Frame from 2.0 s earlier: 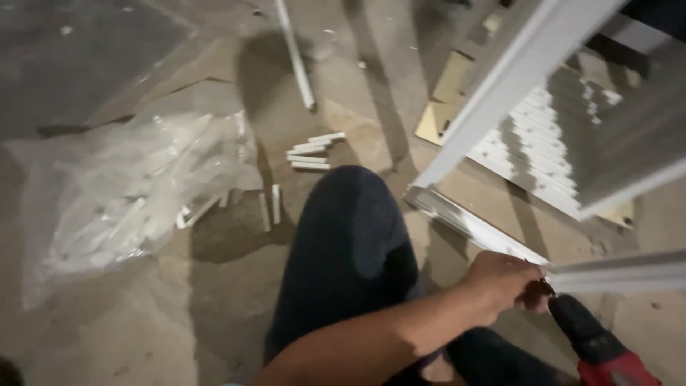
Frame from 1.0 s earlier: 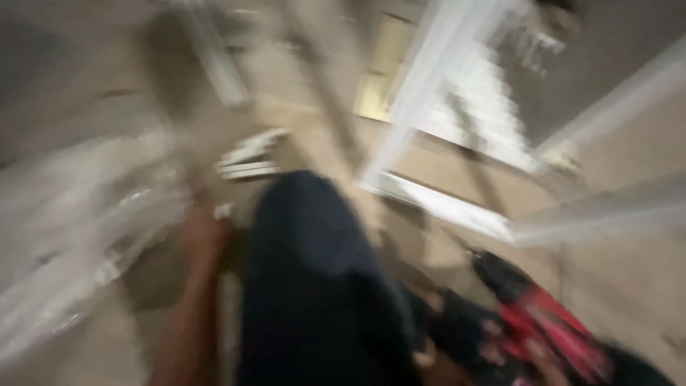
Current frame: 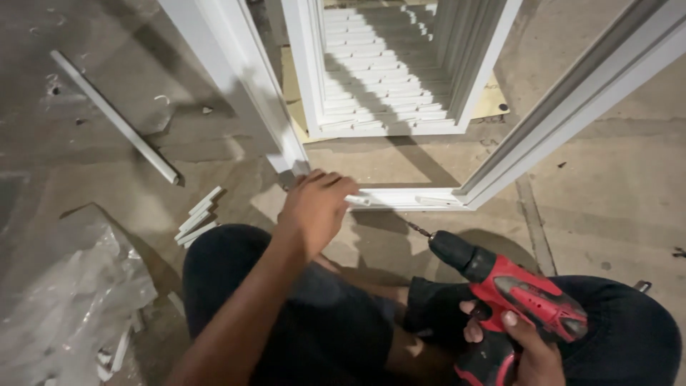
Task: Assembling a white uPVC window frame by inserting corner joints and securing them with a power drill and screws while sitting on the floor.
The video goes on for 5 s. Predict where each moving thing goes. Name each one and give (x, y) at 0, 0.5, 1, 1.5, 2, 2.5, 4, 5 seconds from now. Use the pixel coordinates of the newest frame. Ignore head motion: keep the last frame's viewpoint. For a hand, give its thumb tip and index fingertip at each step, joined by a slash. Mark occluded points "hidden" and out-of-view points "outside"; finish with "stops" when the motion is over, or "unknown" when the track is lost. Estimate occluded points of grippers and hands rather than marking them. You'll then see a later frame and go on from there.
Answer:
red and black cordless drill: (514, 298) (514, 299) (509, 293) (501, 286) (507, 281) (504, 280) stops
short white plastic strip: (352, 199) (343, 200) (337, 201) (332, 203) stops
left hand: (350, 200)/(353, 190) (336, 199)/(342, 188) (337, 199)/(338, 197) (343, 209)/(339, 200) (340, 196)/(326, 224) (343, 198)/(347, 210) stops
right hand: (504, 317)/(487, 287) (504, 317)/(489, 286) (499, 313)/(486, 282) (493, 303)/(484, 276) (497, 295)/(492, 269) (494, 296)/(486, 272) (489, 295)/(478, 277) (488, 292)/(476, 278)

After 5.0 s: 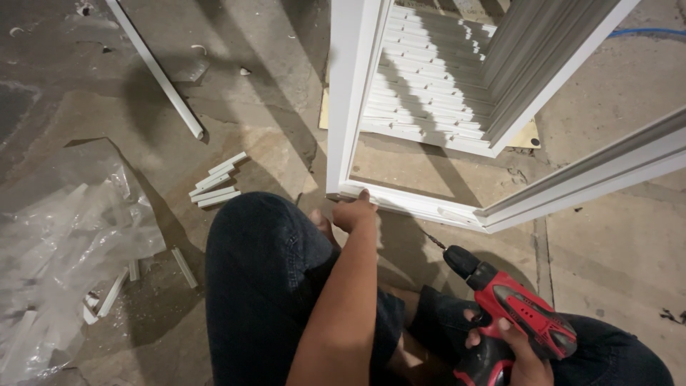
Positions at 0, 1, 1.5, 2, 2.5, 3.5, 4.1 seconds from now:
red and black cordless drill: (512, 311) (452, 192) (436, 177) (411, 171) (396, 167) (394, 168) (389, 168)
right hand: (501, 318)/(487, 301) (440, 205)/(443, 200) (423, 193)/(423, 181) (401, 190)/(412, 183) (397, 189)/(408, 179) (402, 191)/(398, 171) (404, 190)/(392, 168)

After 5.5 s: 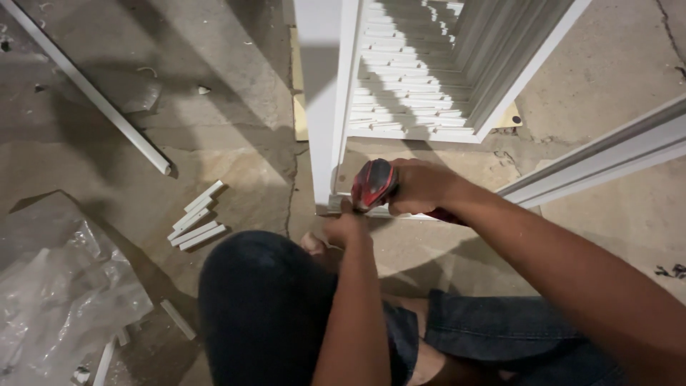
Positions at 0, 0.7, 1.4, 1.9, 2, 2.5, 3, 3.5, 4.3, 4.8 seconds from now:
red and black cordless drill: (377, 187) (378, 185) (382, 184) (379, 182) (377, 184) (377, 180) (459, 199) (569, 235) (528, 230) (528, 230)
left hand: (346, 197)/(345, 204) (347, 201)/(350, 209) (351, 202)/(349, 207) (350, 208)/(349, 208) (351, 210)/(350, 208) (359, 213)/(343, 202) (352, 207)/(351, 198) stops
right hand: (395, 210)/(383, 187) (394, 213)/(370, 192) (401, 212)/(381, 192) (397, 208)/(375, 184) (398, 207)/(372, 183) (393, 208)/(383, 188) (478, 237)/(462, 187) (564, 236)/(567, 219) (543, 179)/(549, 153) (548, 175)/(545, 162)

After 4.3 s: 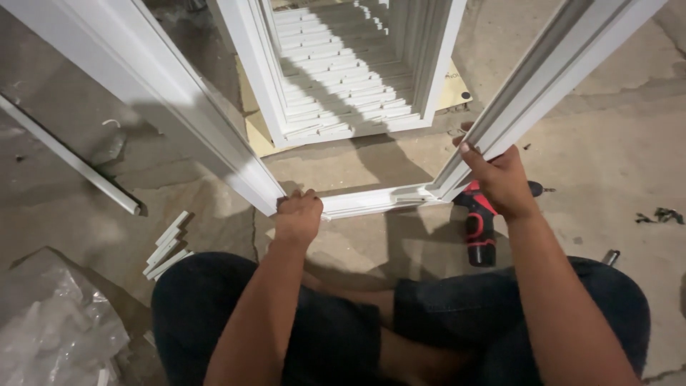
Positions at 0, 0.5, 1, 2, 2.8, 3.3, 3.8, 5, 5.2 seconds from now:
left hand: (312, 212)/(313, 209) (313, 211)/(315, 205) (318, 218)/(317, 206) (101, 90)/(130, 56) (138, 95)/(192, 113) (147, 83)/(193, 125) (161, 98)/(212, 111) (124, 107)/(184, 96) (137, 164)/(146, 161)
right hand: (462, 154)/(467, 128) (466, 149)/(465, 137) (464, 147)/(464, 142) (433, 202)/(444, 207) (310, 220)/(306, 205) (345, 210)/(341, 192) (404, 195)/(407, 189) (325, 221)/(330, 207) (360, 232)/(363, 218)

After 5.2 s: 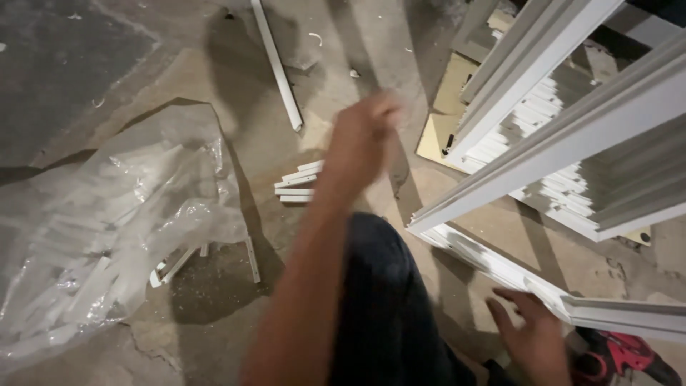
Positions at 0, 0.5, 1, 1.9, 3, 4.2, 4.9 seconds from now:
short white plastic strip: (297, 198) (307, 194) (532, 301) (574, 302) (541, 288) (534, 285) (525, 280)
short white plastic strip: (294, 192) (304, 187) (522, 289) (473, 300) (438, 304) stops
left hand: (393, 121)/(396, 121) (310, 201)/(315, 181) (523, 298)/(523, 270) (487, 314)/(481, 294) (517, 281)/(525, 270) (514, 281)/(517, 269) (511, 276)/(514, 269)
right hand: (492, 302)/(501, 290) (533, 331)/(542, 320) (560, 335)/(553, 317) (573, 308)/(582, 301) (566, 312)/(567, 296) (566, 310)/(567, 292) (557, 299)/(557, 296)

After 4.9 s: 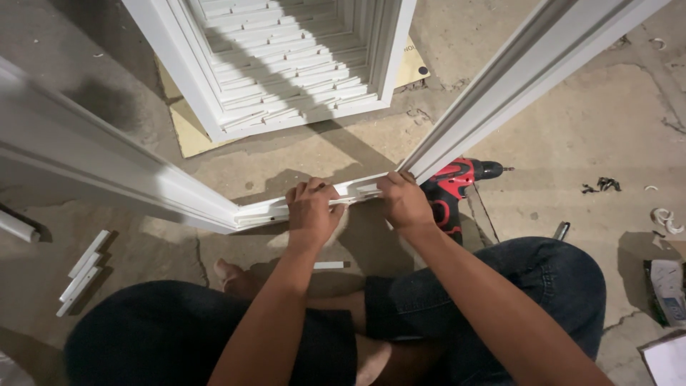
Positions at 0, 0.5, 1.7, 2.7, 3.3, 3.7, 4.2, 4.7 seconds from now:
short white plastic strip: (354, 197) (354, 197) (333, 206) stops
short white plastic strip: (326, 265) (326, 265) (326, 265) (326, 265) (326, 265) (326, 265) (326, 265) (329, 211)
left hand: (339, 206)/(337, 198) (341, 208)/(328, 189) (300, 199)/(287, 193) (286, 176)/(275, 169) (285, 180)/(273, 171) (287, 189)/(272, 181) (303, 234)/(296, 227) (322, 224)/(320, 207)
right hand: (382, 193)/(380, 190) (385, 193)/(380, 187) (364, 209)/(363, 193) (287, 238)/(281, 228) (263, 236)/(258, 215) (323, 243)/(318, 228) (339, 210)/(342, 228) (351, 214)/(355, 204)

